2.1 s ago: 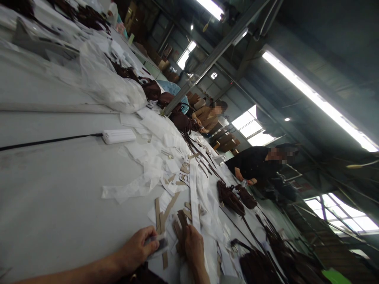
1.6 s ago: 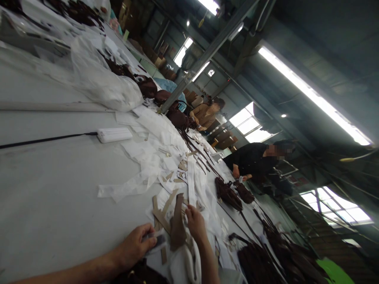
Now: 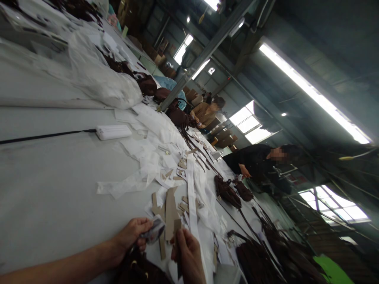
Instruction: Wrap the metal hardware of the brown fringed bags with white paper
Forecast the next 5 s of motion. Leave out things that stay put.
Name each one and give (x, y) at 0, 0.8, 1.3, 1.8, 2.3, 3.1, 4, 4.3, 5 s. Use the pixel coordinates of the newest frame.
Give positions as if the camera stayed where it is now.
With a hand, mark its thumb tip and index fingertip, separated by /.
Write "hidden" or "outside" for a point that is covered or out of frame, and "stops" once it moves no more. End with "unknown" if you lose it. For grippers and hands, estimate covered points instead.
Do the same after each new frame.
white wrapping paper piece: (154, 230) (158, 236) (165, 275) outside outside outside outside outside outside
left hand: (157, 220)/(153, 231) (160, 230)/(163, 222) unknown
right hand: (180, 227)/(174, 237) (163, 235)/(159, 238) unknown

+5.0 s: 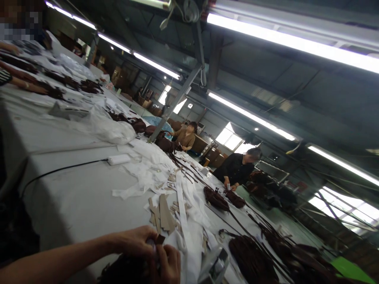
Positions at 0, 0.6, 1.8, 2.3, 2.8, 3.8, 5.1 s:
white wrapping paper piece: (154, 245) (152, 244) (151, 242) (147, 243) (143, 244) (147, 238) (148, 238)
left hand: (153, 253)/(155, 253) (151, 250)/(154, 249) (151, 245)/(148, 238) unknown
right hand: (154, 255)/(156, 244) (160, 250)/(156, 248) (151, 254)/(147, 245) outside (215, 273)/(211, 280) (158, 261)/(154, 269) unknown

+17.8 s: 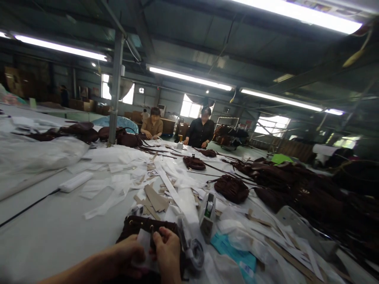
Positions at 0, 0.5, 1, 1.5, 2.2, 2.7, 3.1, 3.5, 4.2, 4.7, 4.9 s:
brown fringed bag: (148, 248) (142, 260) (141, 263) (138, 269) (136, 272) (136, 274) (136, 275) (134, 275) (129, 276) (137, 272) (136, 275)
white wrapping paper piece: (143, 245) (147, 250) (145, 250) (145, 248) (138, 254) (134, 252) (137, 257) (139, 260) (138, 263) (141, 260) (141, 255)
left hand: (144, 256)/(153, 246) (151, 241)/(152, 243) (152, 246)/(151, 252) (149, 245)/(142, 261) (143, 245)/(141, 247) (142, 253)/(141, 245) (136, 258)/(137, 247) (138, 268)/(141, 253) (141, 272)/(141, 256) (147, 250)/(144, 265) (145, 252)/(145, 260)
right hand: (158, 231)/(159, 226) (162, 247)/(165, 242) (158, 250)/(154, 248) (149, 264)/(143, 255) (145, 245)/(140, 258) (143, 243)/(139, 250) (143, 244)/(140, 253) (143, 247)/(141, 257) (145, 244)/(142, 259) (148, 242)/(144, 257) (150, 241)/(147, 260)

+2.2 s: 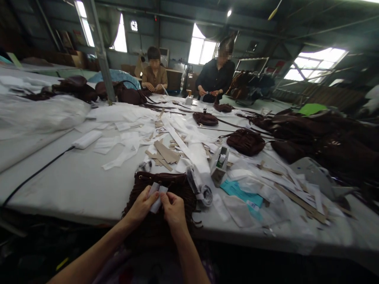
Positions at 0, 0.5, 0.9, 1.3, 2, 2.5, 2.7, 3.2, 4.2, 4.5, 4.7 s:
left hand: (160, 191)/(159, 192) (160, 197)/(159, 191) (155, 200)/(156, 192) (158, 206)/(160, 196) (161, 209)/(160, 197) (164, 195)/(164, 204) (163, 196)/(164, 200) (162, 198)/(164, 201) (161, 198)/(164, 201) (162, 199)/(162, 203) (163, 201)/(162, 205)

